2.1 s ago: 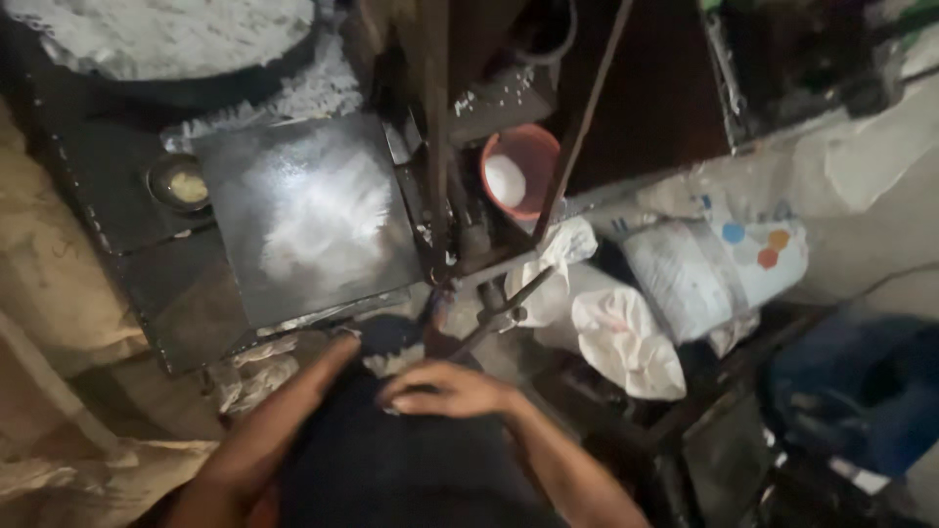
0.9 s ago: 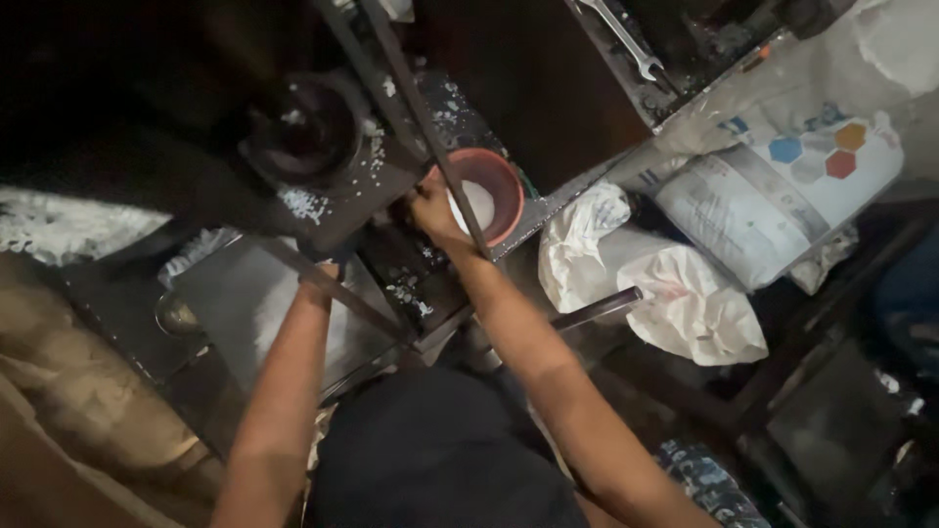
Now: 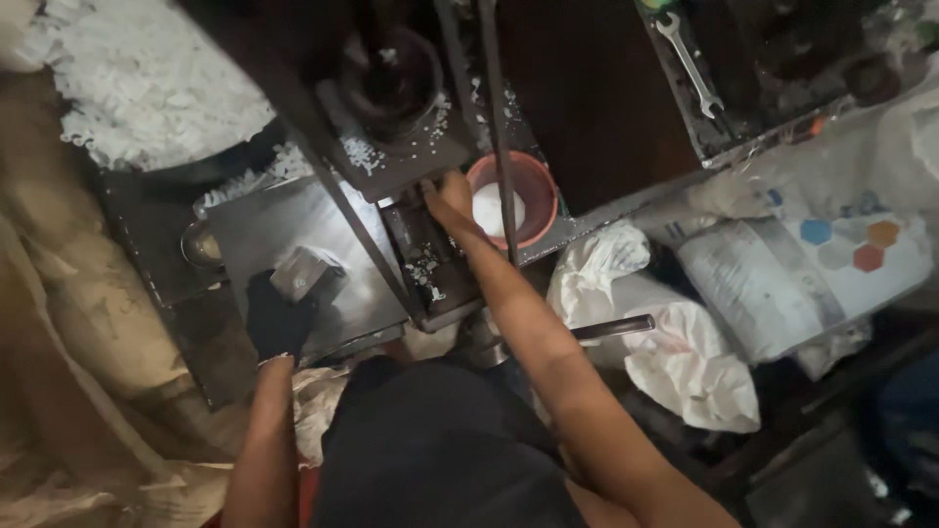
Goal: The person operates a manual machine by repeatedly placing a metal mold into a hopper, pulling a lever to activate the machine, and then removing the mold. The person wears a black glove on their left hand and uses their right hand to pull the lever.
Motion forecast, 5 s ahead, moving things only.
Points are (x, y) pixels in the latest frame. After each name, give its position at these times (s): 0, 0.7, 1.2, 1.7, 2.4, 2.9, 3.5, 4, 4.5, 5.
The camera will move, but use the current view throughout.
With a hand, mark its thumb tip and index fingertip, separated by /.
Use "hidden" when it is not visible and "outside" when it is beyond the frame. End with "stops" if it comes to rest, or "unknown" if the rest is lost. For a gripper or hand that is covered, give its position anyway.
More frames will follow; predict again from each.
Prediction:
metal mold block with pins: (305, 273) (294, 274) (286, 291) (286, 291) (286, 291) (286, 291) (300, 305) (320, 306) (332, 286) (345, 282)
flat metal mold plate: hidden hidden (302, 298) (316, 303) (363, 230) (360, 217) (356, 202) hidden hidden hidden
left hand: (314, 295)/(272, 268) (311, 296)/(266, 270) (261, 313)/(267, 300) (283, 363)/(284, 346) (368, 245)/(360, 225) (376, 212)/(373, 206) (333, 330)/(287, 280) (300, 279)/(324, 273) (347, 307)/(323, 245) (352, 308)/(337, 254)
right hand: (427, 182)/(432, 172) (514, 172)/(514, 174) (358, 315)/(365, 292) (308, 327)/(332, 261) (446, 276)/(452, 275) (453, 269)/(455, 262) (451, 264)/(465, 273) (450, 260)/(464, 273) (448, 260)/(465, 274) (449, 263)/(459, 263)

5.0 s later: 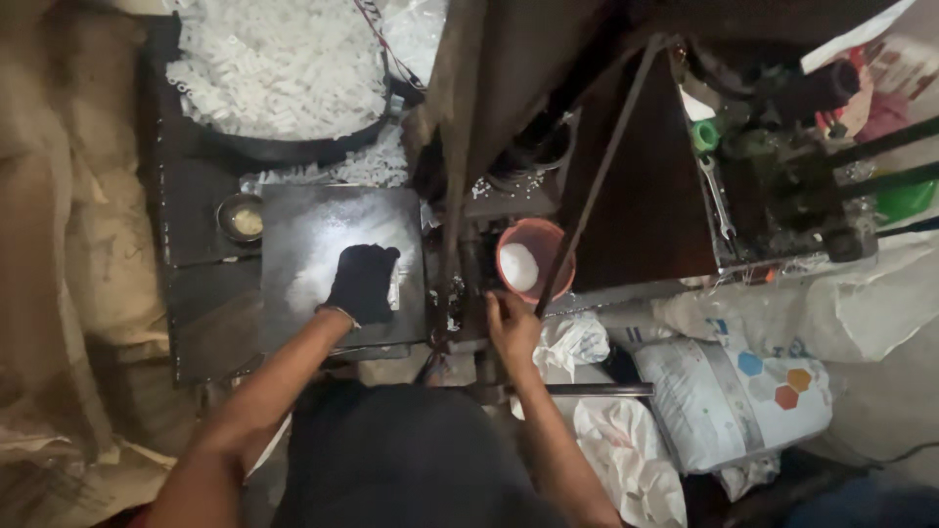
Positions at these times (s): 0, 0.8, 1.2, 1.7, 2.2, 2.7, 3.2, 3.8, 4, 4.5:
metal mold block with pins: (390, 286) (327, 288) (326, 278) (321, 283) (314, 273) (306, 282) (334, 283) (334, 283) (334, 283) (315, 275)
flat metal mold plate: hidden hidden hidden hidden hidden hidden hidden hidden (407, 259) (357, 289)
small white molded plastic piece: hidden (337, 289) (342, 292) (379, 300) (325, 123) hidden hidden hidden hidden hidden
left hand: (388, 311)/(393, 259) (319, 257)/(314, 248) (316, 250)/(315, 243) (279, 292)/(279, 275) (310, 320)/(277, 267) (316, 298)/(299, 284) (379, 328)/(378, 318) (433, 246)/(423, 237) (404, 279)/(397, 257) (286, 300)/(280, 285)
right hand: (491, 294)/(498, 297) (342, 291)/(343, 301) (355, 304)/(355, 306) (390, 297)/(383, 302) (326, 116)/(322, 117) (327, 271)/(310, 257) (426, 314)/(430, 304) (487, 304)/(490, 296) (456, 316)/(457, 305) (338, 293)/(373, 265)

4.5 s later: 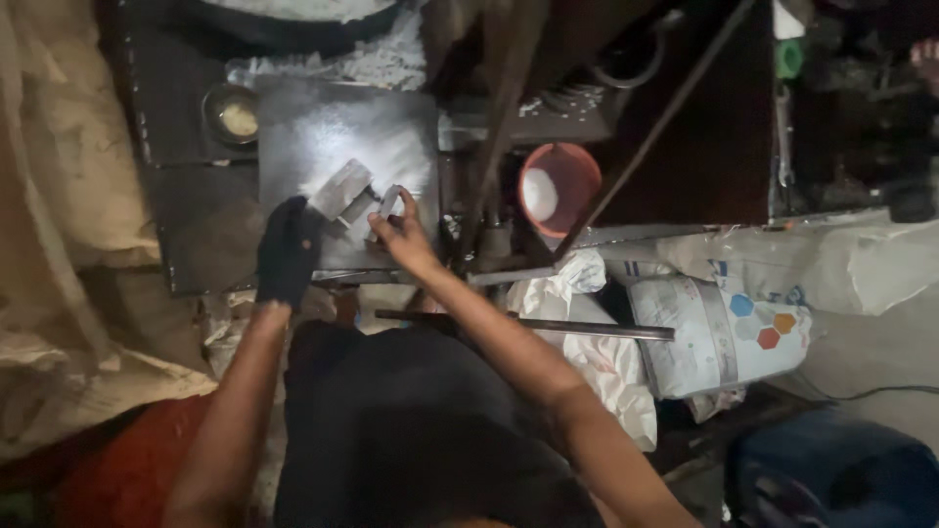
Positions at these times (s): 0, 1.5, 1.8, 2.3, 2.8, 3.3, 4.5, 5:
metal mold block with pins: (342, 192) hidden hidden (452, 141) stops
metal T-bar clamp handle: (502, 324) (502, 324) (502, 324) (491, 325) (475, 315) (480, 326) (496, 327) (496, 327)
left hand: (314, 218)/(307, 202) (470, 128)/(459, 101) (473, 135)/(467, 107) (354, 238)/(357, 232) (375, 324)/(368, 304) (365, 325)/(352, 315) (475, 225)/(479, 236) (485, 231)/(488, 236)
right hand: (368, 213)/(403, 184) (521, 213)/(526, 210) (522, 213)/(526, 211) (570, 324)/(576, 314) (486, 314)/(482, 315) (682, 292)/(668, 292) (773, 222)/(812, 217) outside

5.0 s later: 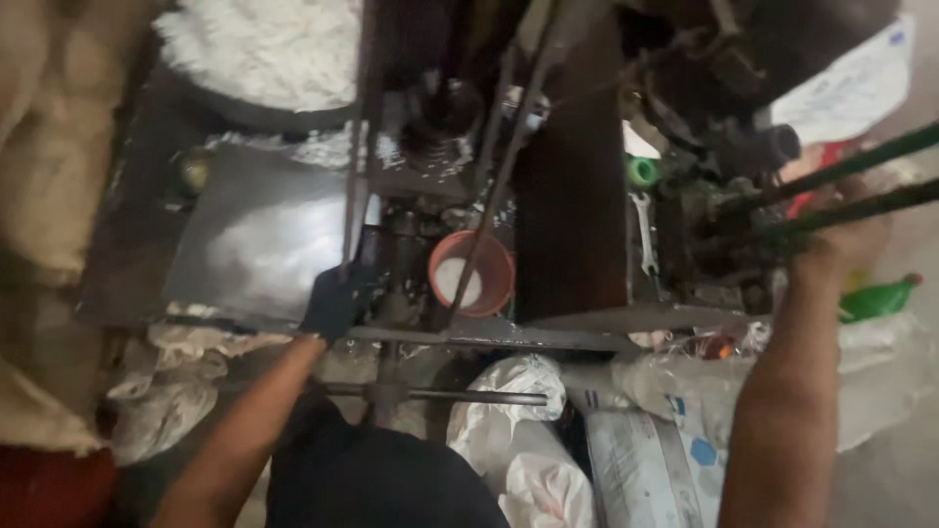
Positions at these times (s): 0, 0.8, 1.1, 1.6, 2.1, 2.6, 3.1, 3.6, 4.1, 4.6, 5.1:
dark machine control lever: (829, 242) (823, 254) (831, 254) (835, 254) (823, 249) (826, 315) (823, 311) (840, 270) stops
left hand: (367, 275)/(374, 284) (362, 264)/(369, 279) (360, 265)/(368, 277) (362, 271)/(370, 278) (366, 265)/(371, 279) (347, 287)/(348, 270) (281, 392)/(267, 381) (280, 388)/(264, 381) (285, 378)/(280, 373) (303, 333)/(315, 331) (260, 292)/(272, 284)
right hand: (837, 198)/(833, 203) (843, 183)/(843, 183) (850, 183)/(844, 185) (852, 181)/(847, 199) (806, 187)/(808, 197) (848, 284)/(840, 304) (849, 295)/(863, 289) (564, 374)/(551, 378) (573, 376)/(556, 387) (206, 375)/(207, 375) (292, 307)/(290, 311)

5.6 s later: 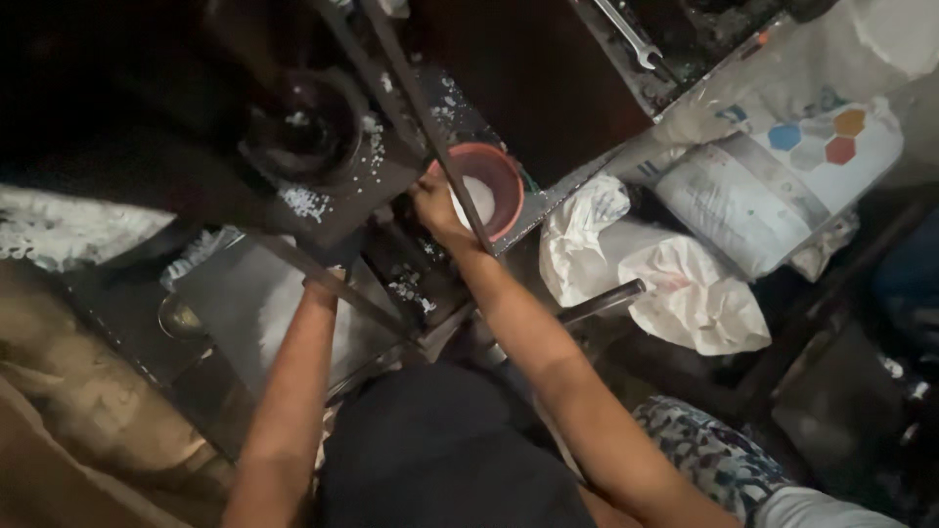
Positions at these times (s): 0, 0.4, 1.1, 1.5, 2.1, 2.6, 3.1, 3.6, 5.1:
metal mold block with pins: hidden hidden (290, 305) (288, 310) (276, 302) (275, 310) (275, 310) (275, 310) (328, 344)
flat metal mold plate: hidden hidden hidden hidden hidden (289, 326) (312, 323) (331, 280) hidden
left hand: (362, 222)/(344, 205) (337, 237)/(312, 223) (304, 327)/(257, 310) (302, 331)/(258, 313) (300, 322)/(250, 310) (264, 361)/(273, 355) (294, 393)/(283, 375) (343, 296)/(335, 279) (322, 338)/(327, 318)
right hand: (409, 183)/(404, 182) (406, 187)/(404, 185) (378, 193)/(397, 174) (406, 179)/(410, 176) (454, 170)/(458, 160) (304, 345)/(307, 289) (302, 349)/(316, 280) (408, 287)/(410, 282) (428, 269)/(443, 277)

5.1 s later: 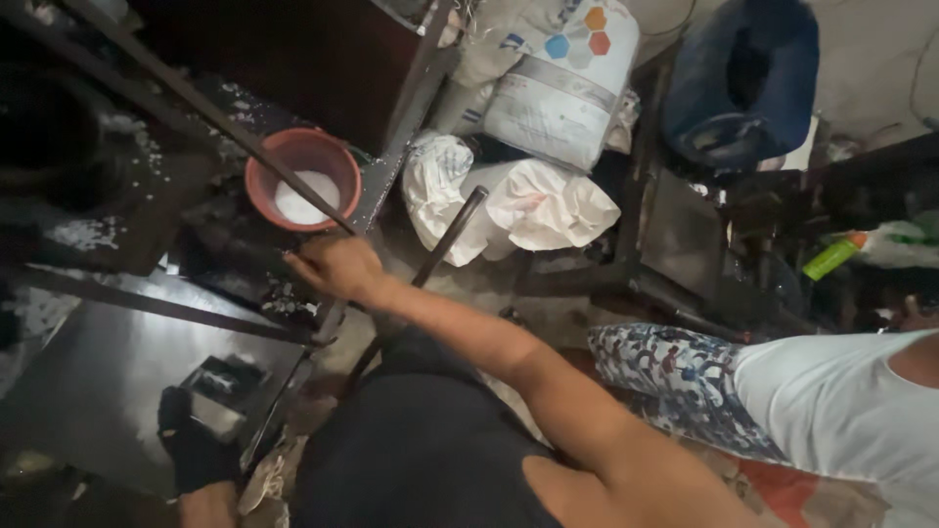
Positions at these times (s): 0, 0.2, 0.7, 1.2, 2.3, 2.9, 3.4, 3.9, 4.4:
metal mold block with pins: (220, 396) (202, 404) (157, 376) (169, 366) (130, 421) (129, 422) (98, 462) (123, 417) (123, 417)
small white molded plastic piece: (220, 380) (201, 387) hidden hidden (196, 396) (46, 326) hidden hidden hidden
left hand: (210, 393)/(207, 373) (221, 414)/(177, 386) (212, 368)/(103, 344) (205, 370)/(147, 344) (91, 411)/(71, 409) (151, 455)/(88, 453) (134, 451)/(83, 465) (199, 405)/(187, 406) (189, 257)/(162, 252)
right hand: (289, 262)/(311, 264) (284, 263)/(300, 264) (274, 255)/(298, 253) (281, 256)/(294, 251) (211, 392)/(214, 395) (79, 325)/(80, 332) (117, 413)/(56, 435) (181, 416)/(163, 413) (292, 264)/(295, 257)

